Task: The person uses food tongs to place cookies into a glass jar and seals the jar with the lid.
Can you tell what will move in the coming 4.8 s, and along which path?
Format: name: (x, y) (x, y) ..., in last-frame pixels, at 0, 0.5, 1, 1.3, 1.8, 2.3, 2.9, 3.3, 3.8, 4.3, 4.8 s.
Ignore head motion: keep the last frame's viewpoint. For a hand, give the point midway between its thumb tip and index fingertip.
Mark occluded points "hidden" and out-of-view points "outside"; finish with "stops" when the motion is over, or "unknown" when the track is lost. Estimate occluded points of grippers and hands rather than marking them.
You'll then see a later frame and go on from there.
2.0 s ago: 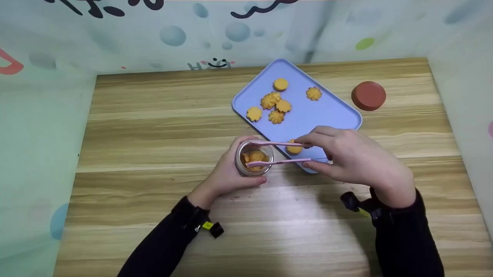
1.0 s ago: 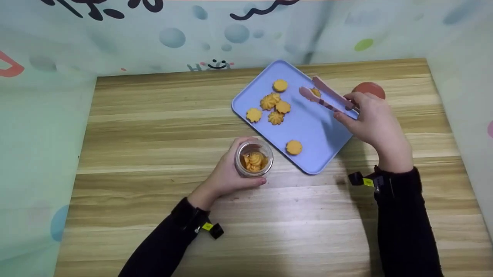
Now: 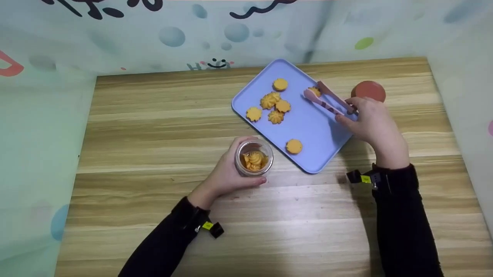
pink food tongs: (332, 102) (329, 100) (325, 108) (325, 107) (324, 107) (327, 102) (323, 110) stops
swirled flower cookie: (313, 93) (310, 91) (305, 102) (305, 99) (304, 99) (298, 103) (298, 103) (297, 102) (295, 103) stops
right hand: (340, 106) (337, 103) (332, 112) (333, 110) (332, 115) (335, 112) (331, 113) (332, 115) (332, 112) stops

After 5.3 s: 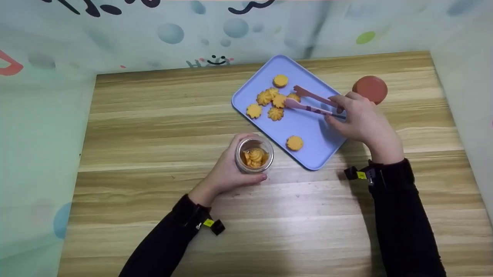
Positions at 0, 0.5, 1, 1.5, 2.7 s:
pink food tongs: (317, 104) (318, 105) (319, 106) (321, 106) (319, 117)
swirled flower cookie: (293, 99) (293, 100) (292, 101) (292, 105) (288, 125)
right hand: (327, 106) (329, 107) (330, 108) (332, 108) (330, 116)

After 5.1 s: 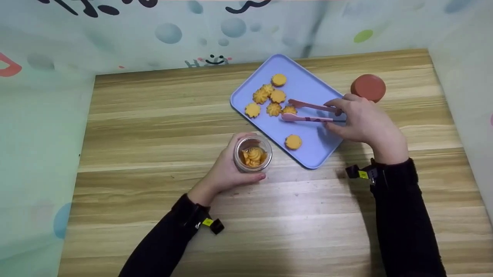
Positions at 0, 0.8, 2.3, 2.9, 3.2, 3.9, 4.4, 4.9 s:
pink food tongs: (313, 113) (315, 112) (292, 143) (294, 141) (314, 130) (318, 140) (317, 128) (311, 113)
swirled flower cookie: (290, 112) (292, 112) (255, 150) hidden hidden hidden hidden hidden
flat scalloped cookie: (293, 142) (293, 142) (293, 142) (293, 142) (293, 142) (294, 143) (293, 134) (283, 114)
right hand: (325, 112) (327, 111) (300, 140) (302, 138) (323, 131) (329, 138) (328, 127) (325, 114)

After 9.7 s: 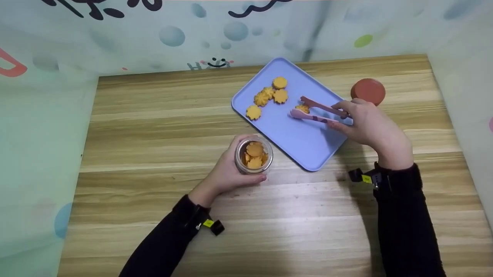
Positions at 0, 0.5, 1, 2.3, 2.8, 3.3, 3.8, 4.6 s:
pink food tongs: (321, 113) (315, 112) (312, 116) (324, 121) (320, 122) (320, 120) (314, 122) (291, 145)
swirled flower cookie: (302, 110) (296, 110) (284, 149) (301, 121) (298, 120) (294, 117) (278, 118) hidden
right hand: (330, 113) (325, 112) (323, 116) (333, 121) (330, 121) (330, 121) (328, 123) (298, 143)

